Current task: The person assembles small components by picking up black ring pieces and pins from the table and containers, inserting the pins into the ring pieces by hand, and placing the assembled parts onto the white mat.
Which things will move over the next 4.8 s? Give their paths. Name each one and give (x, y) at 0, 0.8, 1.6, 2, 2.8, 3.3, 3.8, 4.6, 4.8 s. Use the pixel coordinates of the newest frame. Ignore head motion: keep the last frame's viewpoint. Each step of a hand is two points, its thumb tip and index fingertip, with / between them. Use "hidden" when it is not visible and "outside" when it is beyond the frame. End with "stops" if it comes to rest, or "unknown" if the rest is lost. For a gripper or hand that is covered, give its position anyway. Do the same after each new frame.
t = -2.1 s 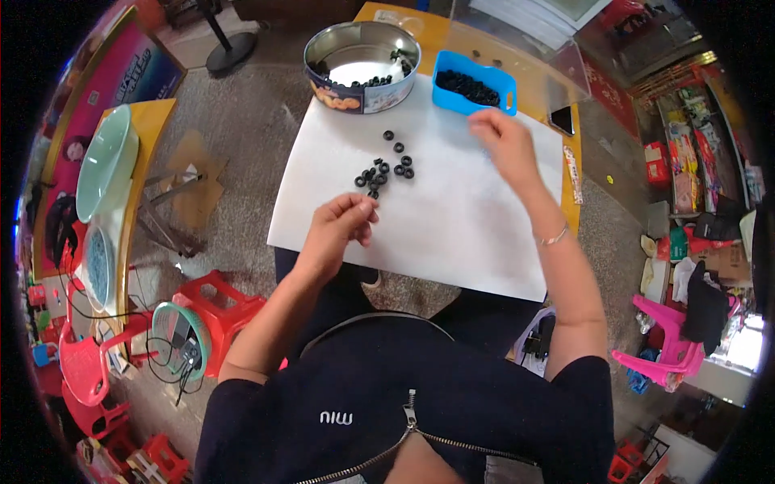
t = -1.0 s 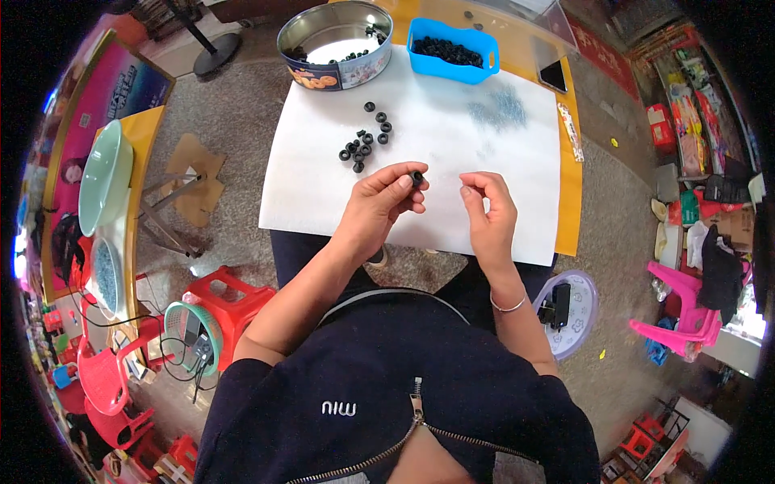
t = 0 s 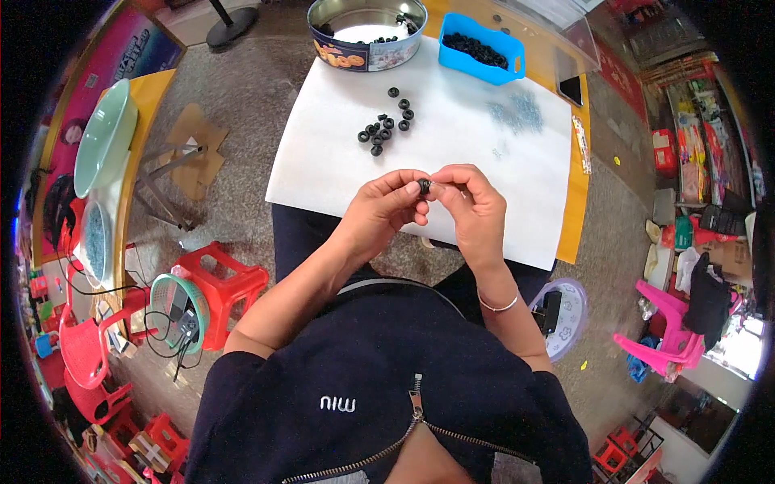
black plastic ring piece: (424, 186) (408, 162) (412, 153) (454, 198) (450, 231) (447, 239) (446, 245) (438, 238) (437, 237)
black plastic cap piece: hidden hidden (475, 98) (473, 189) (458, 224) (454, 234) hidden hidden hidden
left hand: (414, 182)/(428, 179) (400, 161)/(414, 162) (404, 150)/(422, 150) (439, 189)/(457, 184) (442, 222)/(455, 213) (438, 226)/(451, 224) (442, 234)/(453, 234) (442, 246)/(448, 245) (434, 229)/(445, 226)
right hand: (439, 188)/(437, 179) (497, 43)/(499, 44) (484, 100)/(475, 88) (483, 195)/(476, 170) (466, 232)/(464, 219) (465, 238)/(463, 227) (456, 247)/(457, 238) (444, 253)/(443, 243) (440, 252)/(438, 233)

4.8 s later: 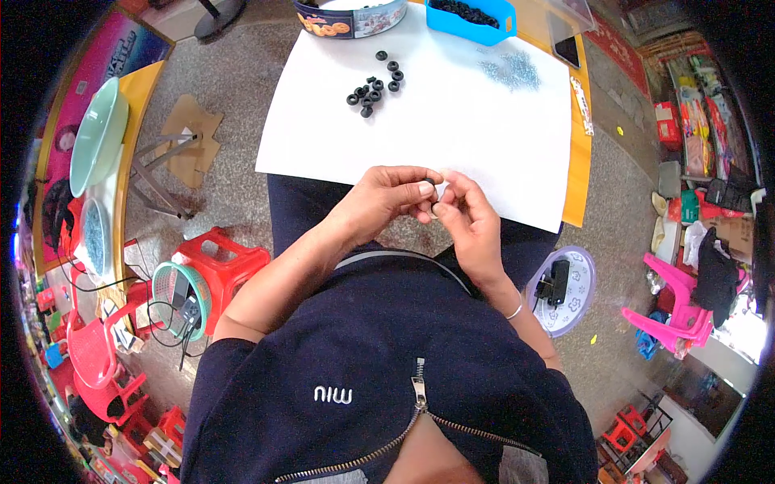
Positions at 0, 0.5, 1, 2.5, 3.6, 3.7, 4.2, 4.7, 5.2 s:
black plastic ring piece: (380, 56) (380, 56) (380, 56) (426, 126) hidden hidden hidden hidden (457, 141)
left hand: (430, 186)/(442, 184) (434, 186)/(450, 195) (408, 147)/(426, 155) (419, 118)/(425, 117) (465, 129)/(470, 135) (461, 127)/(466, 134) (457, 136)/(452, 130) (460, 128)/(457, 132) (462, 126)/(466, 135)
right hand: (439, 211)/(435, 191) (449, 190)/(434, 175) (523, 35)/(521, 25) (491, 122)/(490, 111) (475, 131)/(476, 123) (476, 132)/(473, 124) (466, 132)/(462, 132) (475, 130)/(467, 129) (475, 132)/(475, 134)

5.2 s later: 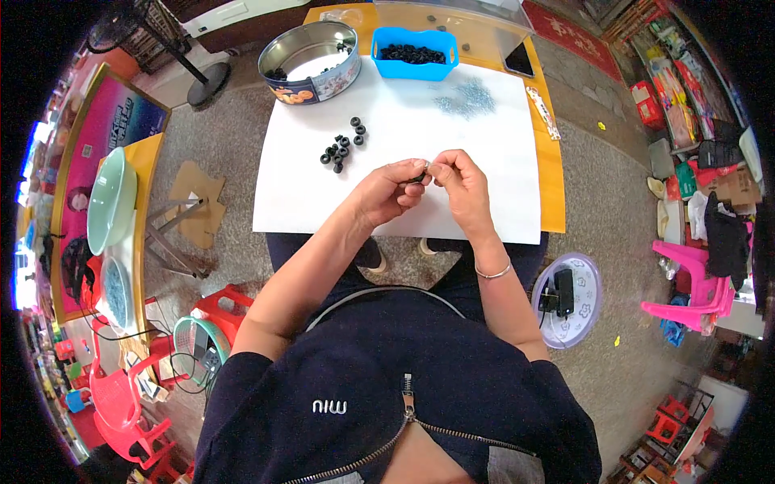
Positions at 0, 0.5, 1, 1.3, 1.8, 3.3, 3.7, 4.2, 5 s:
small metal springs: (429, 167) (436, 164) (435, 164) (440, 162) hidden (437, 154) (443, 155) (445, 163) (447, 155)
left hand: (420, 164)/(425, 171) (431, 164)/(428, 165) (427, 157)/(425, 174) (432, 156)/(432, 174) (432, 163)/(434, 176) (429, 151)/(432, 162) (438, 150)/(434, 150) (437, 155)/(441, 165) (422, 151)/(420, 150)
right hand: (432, 167)/(434, 169) (447, 156)/(441, 176) (440, 166)/(442, 167) (456, 154)/(444, 164) (440, 161)/(442, 180) (442, 160)/(446, 159) (451, 157)/(444, 164) (456, 162)/(451, 162) (453, 160)/(454, 156)

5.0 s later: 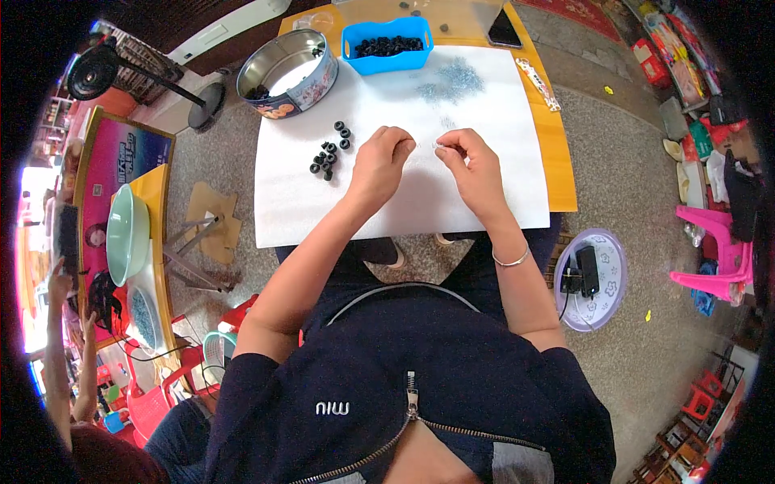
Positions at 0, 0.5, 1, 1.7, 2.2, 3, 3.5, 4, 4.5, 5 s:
black plastic ring piece: hidden hidden (390, 176) (415, 199) (388, 193) (349, 185) (341, 185) (348, 194) stops
small metal springs: (436, 145) (440, 152) (397, 177) (413, 185) hidden hidden hidden hidden hidden hidden
handful of black pins: hidden hidden hidden hidden hidden hidden hidden hidden (314, 78) (359, 102)
left hand: (411, 144)/(409, 144) (386, 126)/(386, 114) (378, 173)/(393, 163) (408, 196)/(417, 194) (408, 203)/(416, 195) (338, 188)/(353, 177) (331, 187)/(344, 175) (339, 194)/(353, 186) (341, 196)/(355, 187) (336, 193)/(350, 183)
right hand: (443, 150)/(444, 145) (445, 155)/(447, 150) (414, 182)/(412, 174) (421, 189)/(419, 186) (420, 205)/(420, 200) (393, 152)/(396, 157) (326, 123)/(325, 122) (315, 90)/(302, 80) (309, 84)/(310, 85) (356, 99)/(355, 100)

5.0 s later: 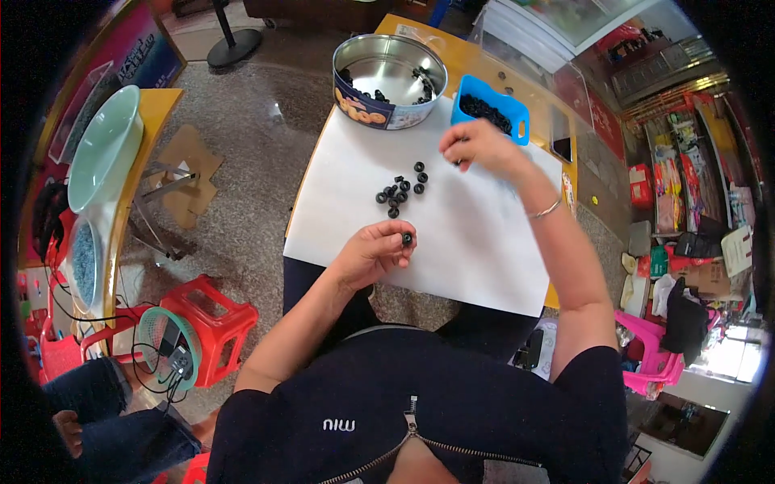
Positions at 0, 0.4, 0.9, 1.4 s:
handful of black pins: (457, 161) (441, 181) stops
small black pin: hidden hidden (456, 189) (455, 208)
right hand: (447, 151)/(444, 151) (445, 184)/(435, 172) (471, 191)/(466, 184) (457, 214)/(457, 206)

